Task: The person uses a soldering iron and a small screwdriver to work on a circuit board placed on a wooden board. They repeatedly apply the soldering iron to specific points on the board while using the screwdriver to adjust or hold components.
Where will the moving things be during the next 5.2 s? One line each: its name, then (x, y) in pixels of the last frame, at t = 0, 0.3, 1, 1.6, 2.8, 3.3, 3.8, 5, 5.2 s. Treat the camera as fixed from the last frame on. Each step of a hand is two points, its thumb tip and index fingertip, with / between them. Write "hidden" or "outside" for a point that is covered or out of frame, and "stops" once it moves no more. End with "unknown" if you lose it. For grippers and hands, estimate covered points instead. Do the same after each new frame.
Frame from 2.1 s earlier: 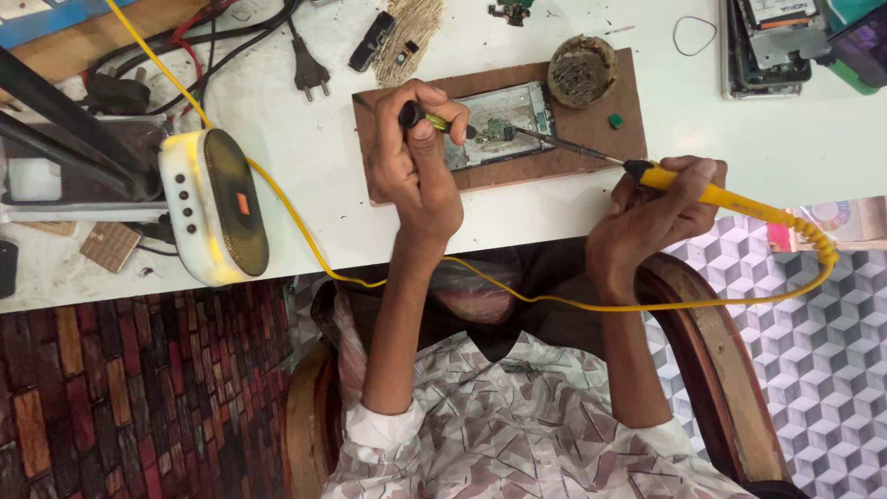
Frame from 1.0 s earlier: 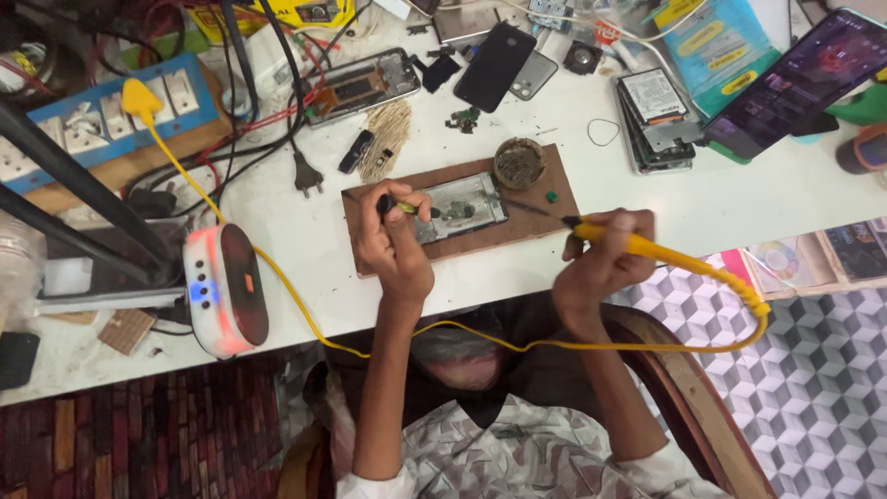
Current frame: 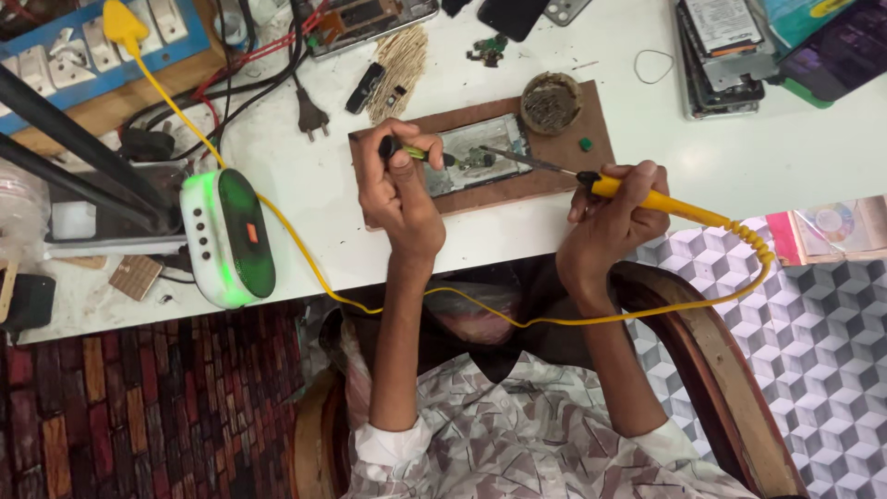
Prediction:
yellow soldering iron: (628, 191) (619, 208) (615, 160) (576, 129) (607, 180) (609, 171) (611, 164) (676, 144) (680, 148)
left hand: (397, 150)/(411, 128) (403, 149)/(417, 128) (403, 150)/(419, 130) (405, 150)/(420, 126) (401, 143)/(420, 113) (402, 137)/(419, 109) (408, 142)/(426, 112) (388, 144)/(408, 123) (385, 148)/(405, 124)
right hand: (652, 170)/(610, 183) (646, 184)/(610, 199) (604, 126)/(579, 164) (520, 103)/(541, 149) (580, 144)/(567, 171) (589, 136)/(579, 171) (589, 129)/(581, 168) (690, 117)/(657, 130) (697, 123)/(663, 138)

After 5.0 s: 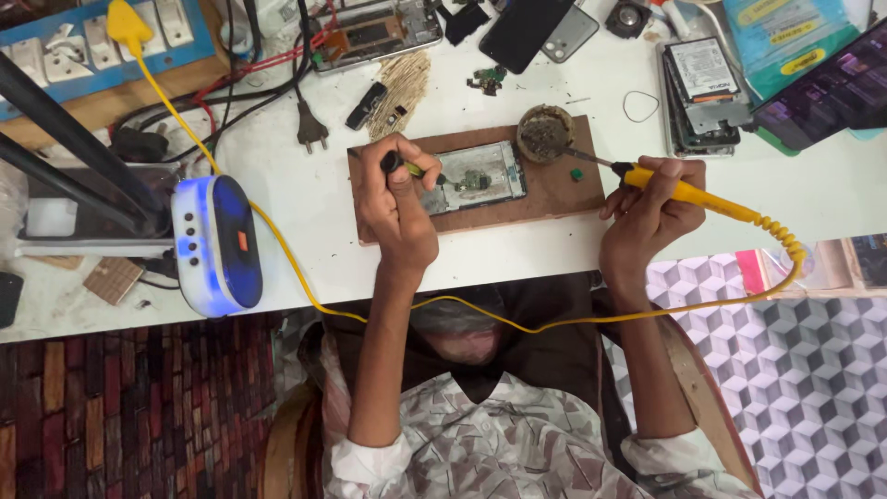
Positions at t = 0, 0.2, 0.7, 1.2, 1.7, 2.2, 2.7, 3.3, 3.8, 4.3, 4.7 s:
yellow soldering iron: (663, 184) (666, 188) (643, 206) (613, 212) (609, 214) (610, 218) (590, 159) (504, 102) (529, 84) (539, 109) (532, 103)
right hand: (677, 160)/(645, 170) (683, 166)/(650, 178) (670, 186)/(625, 198) (639, 190)/(602, 205) (636, 192)/(598, 210) (633, 194)/(598, 207) (573, 120)/(556, 169) (471, 82)/(493, 139) (484, 75)/(491, 126) (498, 117)/(496, 134) (496, 93)/(506, 124)

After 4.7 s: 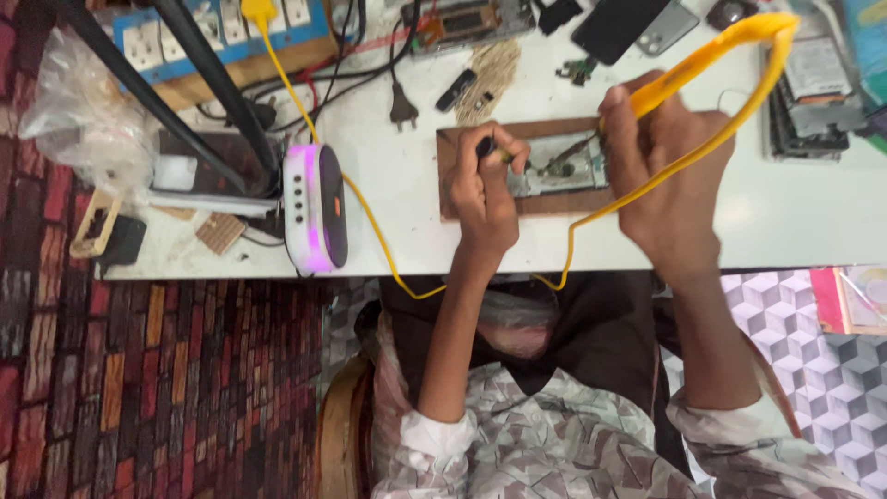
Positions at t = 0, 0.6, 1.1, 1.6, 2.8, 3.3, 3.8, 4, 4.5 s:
yellow soldering iron: (649, 96) (664, 103) (819, 168) (790, 183) (713, 207) stops
right hand: (615, 84)/(616, 116) (631, 93)/(626, 135) (848, 147)/(794, 157) (794, 164)/(772, 163) (736, 185)/(690, 199) (736, 185)/(689, 200) (741, 182)/(690, 196) (745, 182)/(695, 197) (744, 183)/(697, 200)

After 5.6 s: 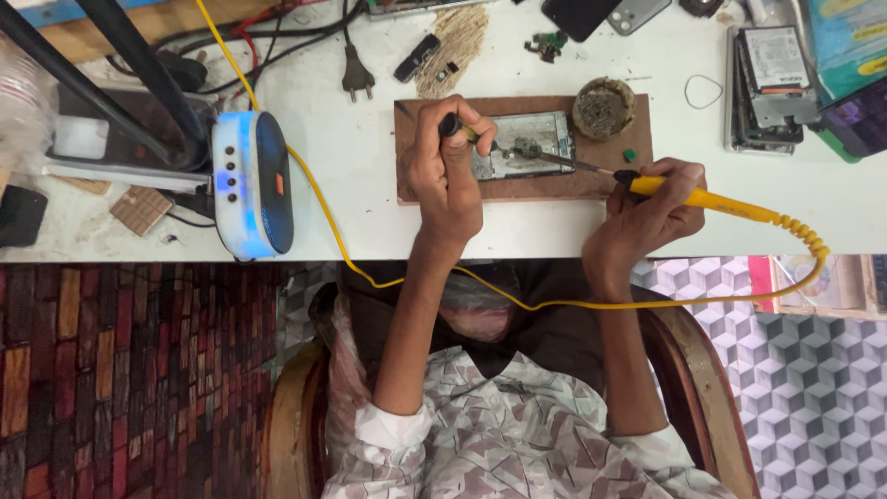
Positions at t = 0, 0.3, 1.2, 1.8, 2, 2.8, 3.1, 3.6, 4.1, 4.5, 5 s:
yellow soldering iron: (671, 191) (668, 191) (674, 193) (673, 193) (675, 194) (673, 190) (675, 154) (640, 112) (643, 91) (649, 92) (659, 91)
black and green screwdriver: (471, 134) (471, 135) (481, 130) (484, 127) (485, 129) (482, 123) (482, 127) (491, 127) (462, 131) (441, 133) (472, 141)
left hand: (457, 129)/(476, 112) (460, 129)/(476, 111) (465, 132)/(487, 112) (466, 126)/(489, 112) (465, 126)/(486, 112) (460, 122)/(484, 106) (458, 126)/(482, 109) (461, 127)/(487, 108) (452, 149)/(482, 135) (460, 187)/(470, 182) (471, 279)/(473, 240)
right hand: (702, 169)/(650, 182) (697, 170)/(648, 180) (693, 169)/(647, 178) (700, 166)/(650, 180) (705, 169)/(654, 179) (694, 161)/(649, 175) (672, 116)/(632, 150) (610, 69)/(614, 142) (606, 61)/(603, 131) (609, 65)/(616, 126) (617, 69)/(628, 128)

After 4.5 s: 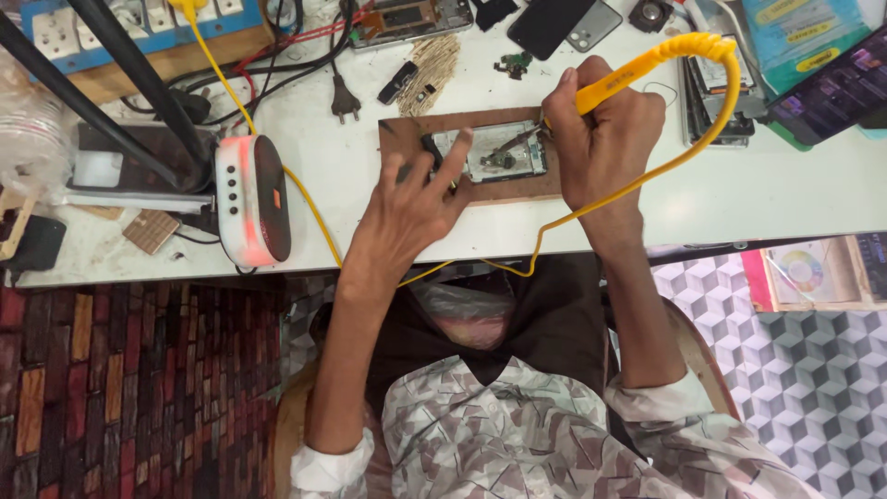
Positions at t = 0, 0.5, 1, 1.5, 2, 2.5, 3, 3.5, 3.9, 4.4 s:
yellow soldering iron: (599, 91) (606, 89) (600, 101) (649, 196) (679, 208) (692, 211) (697, 213) (699, 214) (691, 214) (688, 211)
black and green screwdriver: (430, 150) (459, 156) (459, 156) (459, 156) (459, 156) (459, 156) (459, 156) hidden hidden hidden
small green circuit board: (498, 159) (498, 159) (498, 159) (498, 159) (498, 159) (539, 159) (530, 162) (540, 162) (530, 157) (517, 149)
left hand: (446, 193)/(456, 188) (456, 267)/(453, 226) (511, 316)/(495, 267) (537, 335)/(503, 273) (549, 265)/(497, 209) (545, 212)/(523, 164) (514, 190)/(539, 171) (507, 170)/(535, 152) (530, 154)/(508, 138) (488, 182)/(495, 149)
right hand: (561, 70)/(575, 123) (568, 72)/(584, 123) (562, 82)/(559, 128) (685, 176)/(635, 185) (713, 191)/(668, 197) (728, 199)/(679, 199) (733, 202)/(685, 199) (731, 205)/(685, 201) (723, 201)/(680, 201) (721, 199)/(680, 198)

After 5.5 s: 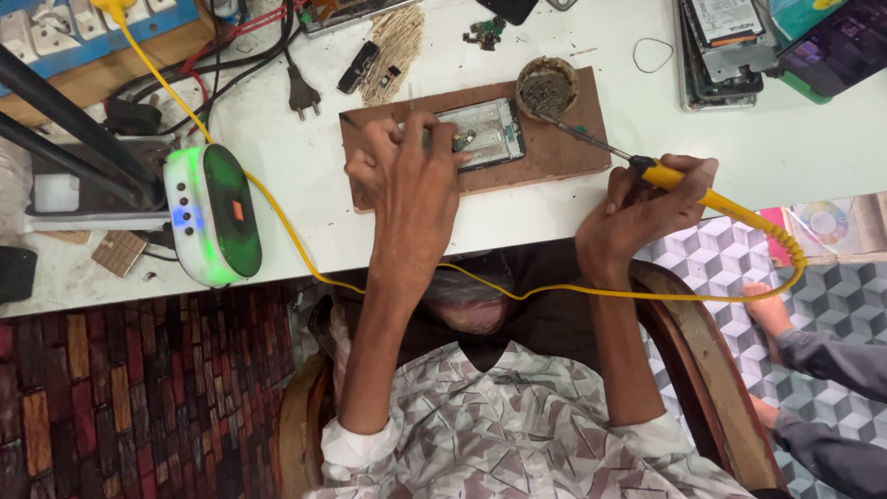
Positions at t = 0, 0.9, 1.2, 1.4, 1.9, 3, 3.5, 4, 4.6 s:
yellow soldering iron: (682, 187) (691, 139) (656, 151) (660, 149) (644, 166) (639, 180) (642, 182) (636, 180) (630, 178)
black and green screwdriver: hidden (415, 172) (397, 182) (389, 140) (413, 126) (412, 137) (416, 130) (413, 143) (423, 141)
small green circuit board: (463, 140) (456, 155) (456, 155) (456, 155) (456, 155) (456, 155) (455, 159) (463, 159) (466, 161)
left hand: (457, 161)/(451, 139) (413, 203)/(423, 181) (384, 193)/(393, 180) (368, 144)/(389, 127) (398, 126)/(417, 118) (399, 134)/(419, 130) (403, 131)/(427, 126) (403, 143)/(424, 134) (409, 145)/(433, 138)
right hand: (719, 170)/(667, 168) (715, 116)/(669, 127) (669, 122)/(643, 131) (669, 124)/(639, 135) (675, 148)/(628, 157) (665, 159)/(624, 171) (673, 163)/(630, 170) (665, 161)/(624, 173) (658, 158)/(616, 172)

